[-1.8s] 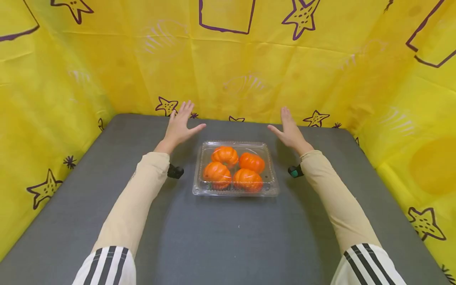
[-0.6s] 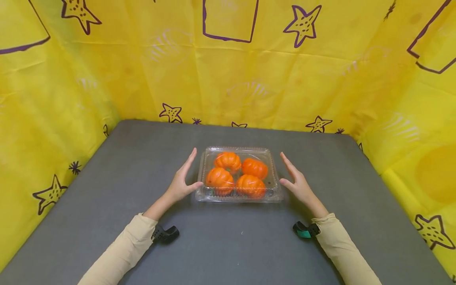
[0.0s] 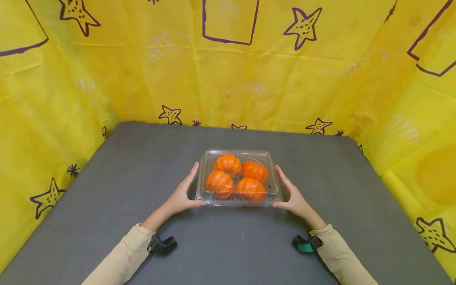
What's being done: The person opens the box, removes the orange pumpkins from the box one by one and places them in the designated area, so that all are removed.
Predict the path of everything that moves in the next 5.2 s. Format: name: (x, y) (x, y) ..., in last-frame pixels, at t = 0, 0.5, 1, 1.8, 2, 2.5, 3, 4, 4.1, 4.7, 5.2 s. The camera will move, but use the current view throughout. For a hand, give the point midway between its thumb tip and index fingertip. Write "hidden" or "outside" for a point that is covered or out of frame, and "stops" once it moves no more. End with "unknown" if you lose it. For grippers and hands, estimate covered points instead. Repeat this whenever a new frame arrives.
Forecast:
clear plastic clamshell box: (239, 178) (240, 179) (240, 178) (241, 178) (241, 178) (240, 177) (241, 177) (240, 168) stops
right hand: (273, 188) (272, 190) (271, 191) (271, 192) (272, 192) (271, 189) (274, 185) (273, 155) (272, 154) (271, 157) (270, 157)

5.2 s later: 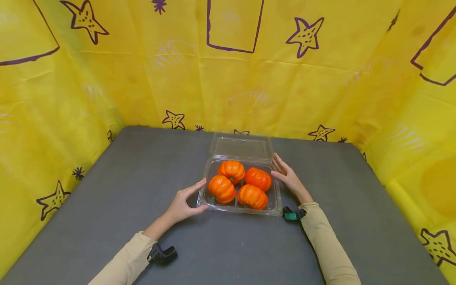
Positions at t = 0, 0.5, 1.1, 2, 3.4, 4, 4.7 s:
right hand: (271, 163) (273, 162) (274, 164) (252, 200) (255, 201) (254, 198) (259, 193)

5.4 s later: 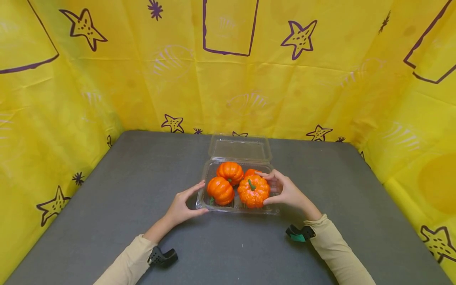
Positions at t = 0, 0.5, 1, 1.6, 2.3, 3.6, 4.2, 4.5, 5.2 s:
small orange pumpkin: (254, 191) (256, 187) (257, 187) (269, 179) (279, 173) (288, 170) (291, 171) (290, 173) (287, 174)
right hand: (263, 195) (261, 184) (263, 185) (274, 178) (284, 174) (294, 172) (296, 174) (295, 175) (291, 176)

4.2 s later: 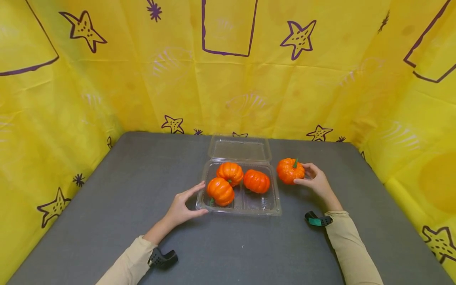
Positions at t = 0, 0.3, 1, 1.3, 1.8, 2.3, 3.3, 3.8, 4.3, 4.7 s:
right hand: (296, 174) (295, 175) (291, 176) (291, 176) (290, 177) (291, 176) (293, 176) (299, 166) (294, 162) (277, 171)

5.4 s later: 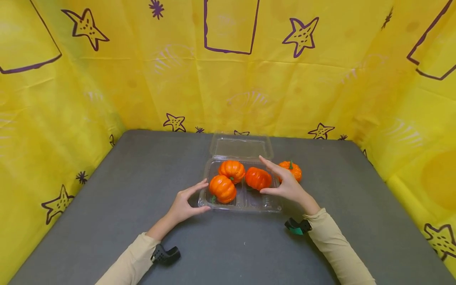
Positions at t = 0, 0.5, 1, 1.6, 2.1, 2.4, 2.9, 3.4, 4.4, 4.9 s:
small orange pumpkin: (258, 179) (258, 179) (259, 178) (259, 177) (259, 177) (259, 178) (258, 178) (259, 178) (266, 173) (268, 174)
right hand: (259, 177) (253, 183) (255, 187) (257, 185) (259, 178) (258, 182) (258, 180) (261, 180) (270, 174) (270, 173)

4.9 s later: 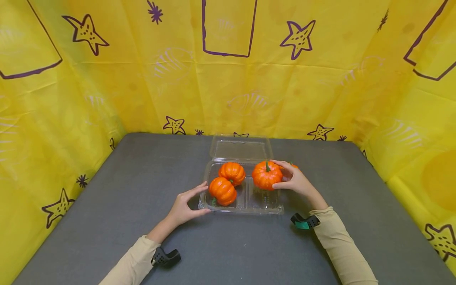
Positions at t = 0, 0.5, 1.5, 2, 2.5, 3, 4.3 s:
small orange pumpkin: (267, 175) (276, 173) (289, 166) (296, 164) (304, 164) (310, 165) (315, 173)
right hand: (270, 174) (279, 171) (295, 168) (302, 164) (309, 161) (315, 163) (321, 173)

